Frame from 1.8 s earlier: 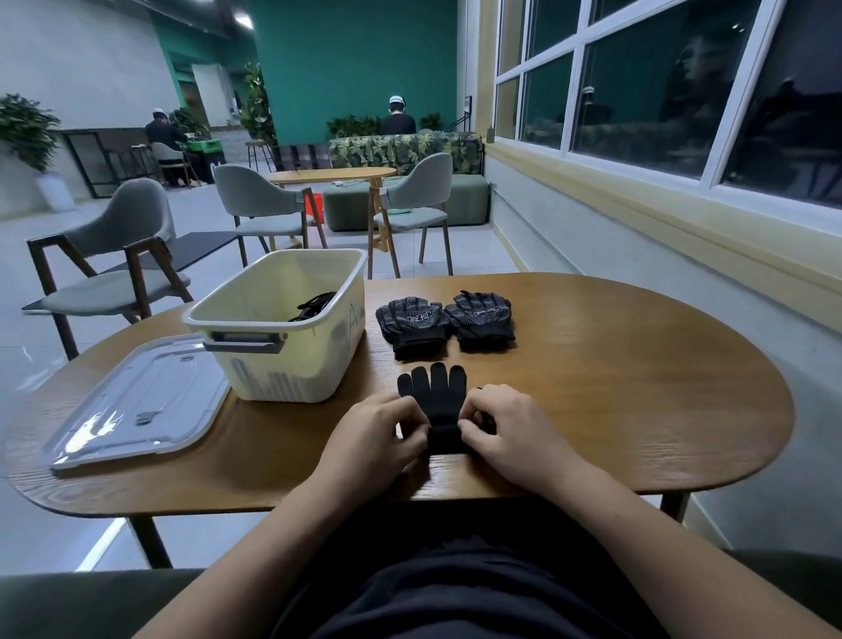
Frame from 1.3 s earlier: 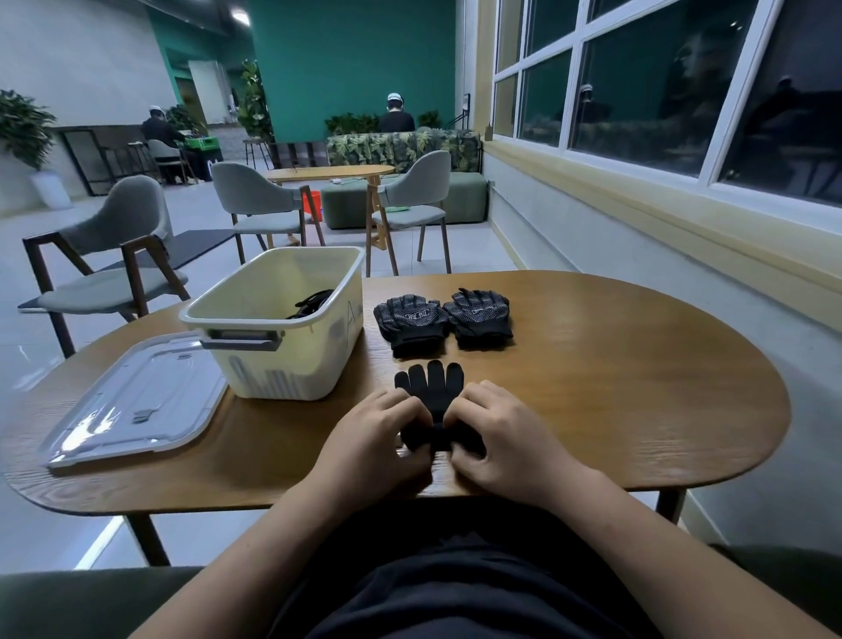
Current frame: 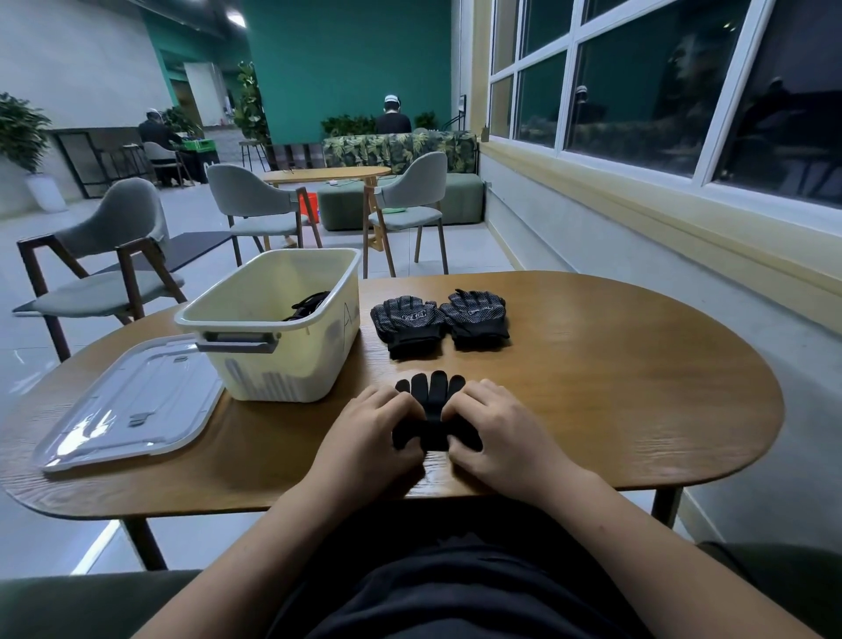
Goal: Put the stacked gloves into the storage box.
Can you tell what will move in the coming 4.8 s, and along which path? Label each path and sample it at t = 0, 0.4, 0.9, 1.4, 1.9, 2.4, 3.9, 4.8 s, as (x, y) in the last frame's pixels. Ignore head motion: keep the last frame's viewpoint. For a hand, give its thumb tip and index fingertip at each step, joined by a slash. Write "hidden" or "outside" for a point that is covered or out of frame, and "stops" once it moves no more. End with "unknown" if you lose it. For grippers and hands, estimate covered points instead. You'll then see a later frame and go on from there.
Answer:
pair of black knit gloves: (432, 412) (433, 420) (434, 419) (437, 432) (435, 427) (439, 430) (335, 277) (306, 304)
left hand: (414, 443)/(417, 422) (415, 421)/(410, 421) (416, 444)/(419, 418) (414, 422)/(410, 420) (420, 438)/(419, 417) (419, 422)/(419, 412) (320, 286)/(329, 262) (285, 277)/(296, 261)
right hand: (451, 437)/(452, 424) (455, 416)/(460, 421) (450, 439)/(452, 421) (455, 415)/(459, 419) (453, 428)/(452, 418) (452, 417)/(453, 411) (349, 279)/(347, 264) (337, 252)/(333, 257)

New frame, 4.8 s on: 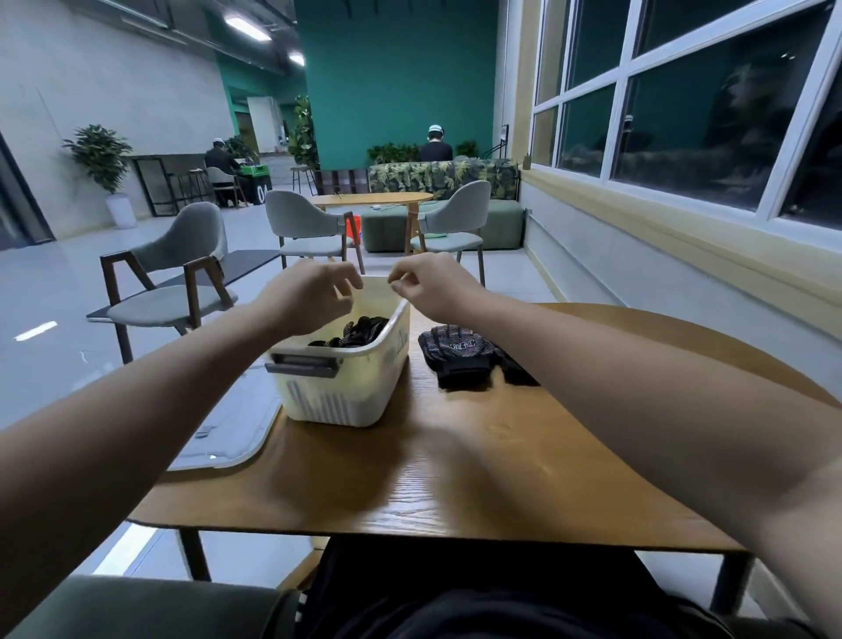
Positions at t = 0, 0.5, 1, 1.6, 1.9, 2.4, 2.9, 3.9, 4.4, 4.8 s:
black dotted work glove: (458, 352) (458, 352) (466, 352) (475, 358) (483, 388) (485, 432) (490, 448) stops
black dotted work glove: (514, 369) (514, 369) (538, 350) (538, 351) (537, 351) (536, 351) (536, 352) (580, 316) (532, 340) (531, 379)
left hand: (348, 303)/(358, 289) (465, 325)/(472, 317) (466, 372)/(468, 368) (460, 352)/(462, 355) (472, 415)/(469, 414) (490, 436)/(490, 417) (506, 442)/(501, 425) (508, 452)/(500, 420) (501, 361)/(480, 321) (488, 324)/(486, 314)
right hand: (398, 282)/(393, 286) (500, 331)/(499, 329) (537, 371)/(538, 372) (539, 354)/(543, 365) (538, 353)/(541, 364) (538, 353)/(541, 363) (537, 355)/(541, 366) (570, 266)/(558, 278) (510, 298)/(497, 305) (503, 304)/(489, 324)

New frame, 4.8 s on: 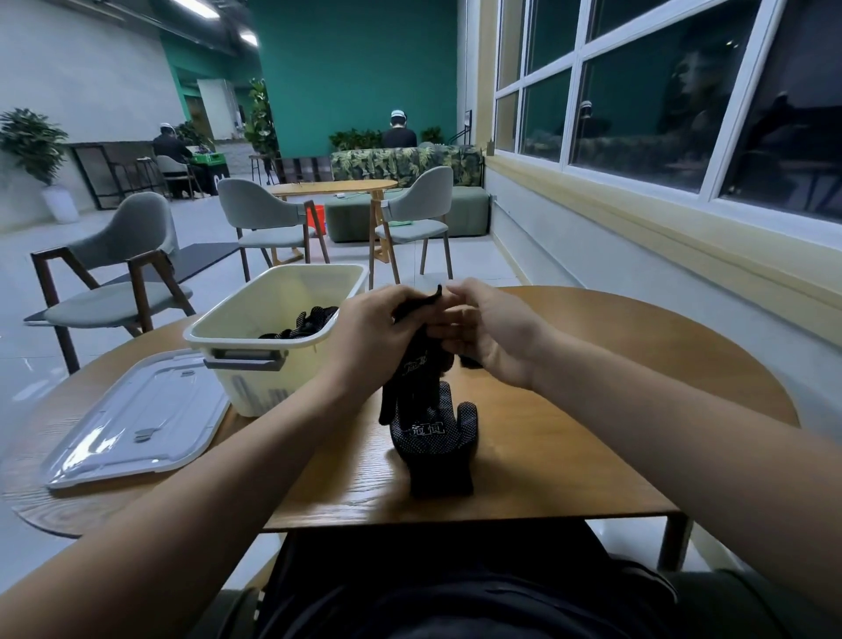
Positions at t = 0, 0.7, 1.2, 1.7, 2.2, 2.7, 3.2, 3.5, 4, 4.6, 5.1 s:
black dotted work glove: (416, 358) (448, 348) (437, 393) (434, 413) (434, 422) (437, 430) (429, 425) (429, 433) (429, 424) stops
left hand: (433, 309)/(431, 299) (445, 359)/(445, 346) (443, 442)/(450, 433) (450, 470)/(456, 458) (452, 487)/(459, 475) (443, 477)/(451, 467) (444, 471)/(449, 446) (442, 496)/(439, 470) (432, 481)/(435, 464) (422, 458)/(429, 451) (421, 472)/(431, 455)
right hand: (448, 288)/(435, 309) (472, 302)/(409, 348) (460, 314)/(405, 358) (454, 327)/(415, 368) (443, 337)/(417, 370) (449, 331)/(432, 339) (458, 434)/(443, 419) (449, 489)/(452, 475) (448, 477)/(449, 465) (460, 453)/(460, 452) (450, 473)/(450, 456)

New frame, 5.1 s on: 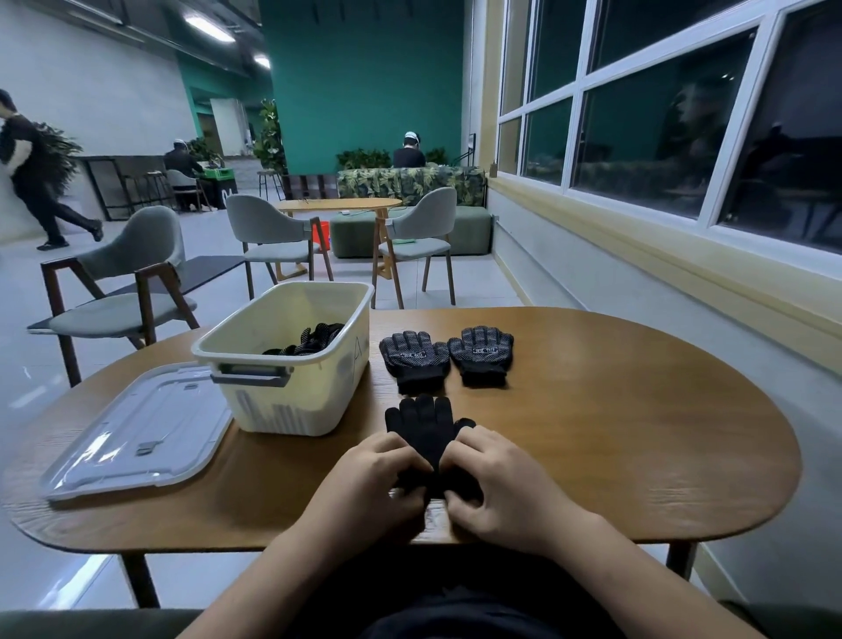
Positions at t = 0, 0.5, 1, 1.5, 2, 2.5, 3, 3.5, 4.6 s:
black dotted work glove: (429, 439) (429, 445) (422, 441) (424, 446) (428, 448) (428, 448) (428, 455) (428, 453) (431, 462)
left hand: (422, 493)/(432, 475) (417, 468)/(413, 470) (411, 477)/(421, 469) (415, 475)/(417, 460) (410, 462)/(416, 462) (413, 478)/(417, 460) (409, 457)/(409, 456) (411, 480)/(418, 457) (414, 480)/(415, 458)
right hand: (451, 494)/(452, 477) (449, 469)/(456, 470) (443, 471)/(436, 469) (440, 470)/(445, 463) (452, 459)/(445, 456) (441, 474)/(444, 461) (448, 451)/(446, 452) (444, 474)/(443, 456) (453, 448)/(447, 447)

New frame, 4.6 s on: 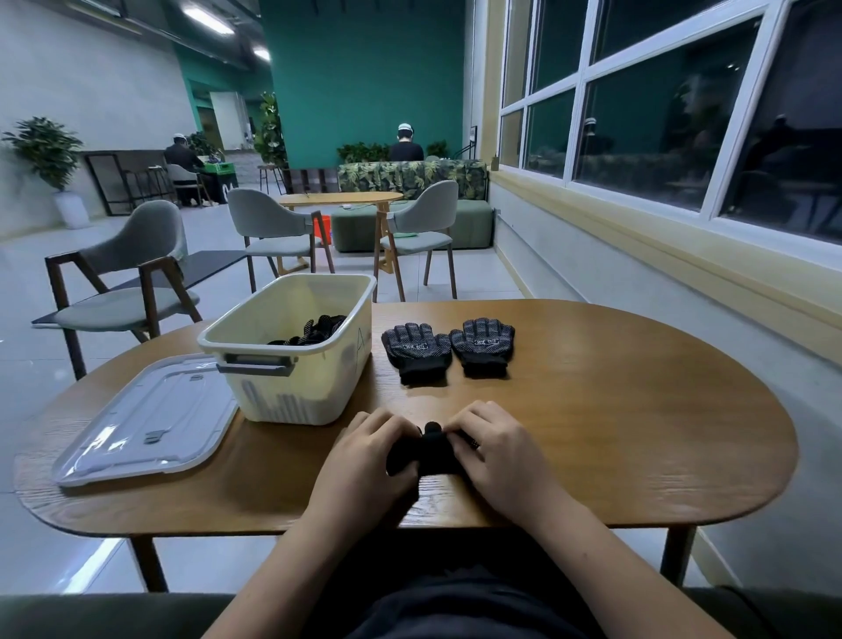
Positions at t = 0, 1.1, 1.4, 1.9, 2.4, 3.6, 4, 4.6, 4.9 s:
black dotted work glove: (433, 451) (426, 437) (429, 428) (390, 298) (304, 288) (310, 330) stops
black dotted work glove: (433, 449) (426, 437) (429, 428) (390, 298) (304, 288) (310, 330) stops
black dotted work glove: (417, 352) (417, 352) (417, 352) (417, 352) (417, 352) (417, 352) (424, 350) (446, 387) (453, 412)
left hand: (416, 466)/(417, 445) (415, 443)/(415, 415) (423, 433)/(426, 410) (384, 304)/(390, 291) (301, 296)/(302, 284) (436, 358)/(436, 351) (418, 359)/(418, 356) (450, 407)/(448, 405) (462, 414)/(458, 410)
right hand: (454, 435)/(449, 435) (443, 455)/(442, 429) (440, 435)/(433, 411) (400, 305)/(399, 289) (312, 289)/(322, 275) (464, 357)/(469, 348) (483, 359)/(483, 363) (484, 353)/(482, 354) (482, 352)/(480, 354)

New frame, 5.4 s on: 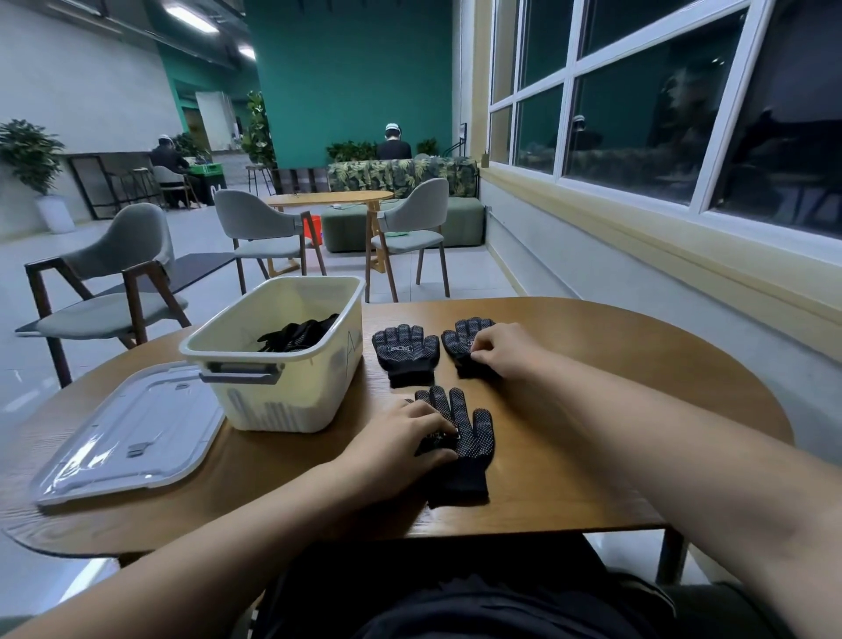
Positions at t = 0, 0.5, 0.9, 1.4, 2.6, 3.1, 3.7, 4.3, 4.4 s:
black dotted work glove: (468, 345) (467, 335) (432, 328) (427, 322) (453, 399) (460, 431) (458, 438) (449, 426) (450, 427)
left hand: (458, 452)/(454, 428) (449, 383)/(445, 370) (436, 298)/(429, 306) (421, 308)/(429, 299) (460, 450)/(468, 439) (473, 485)/(480, 475) (465, 475)/(467, 438) (456, 487)/(450, 470) (456, 499)/(452, 479)
right hand: (475, 355)/(473, 357) (472, 305)/(473, 313) (435, 295)/(432, 302) (444, 300)/(396, 354) (468, 321)/(431, 364) (464, 330)/(439, 364) (463, 343)/(455, 348) (461, 472)/(466, 463) (459, 486)/(464, 474)

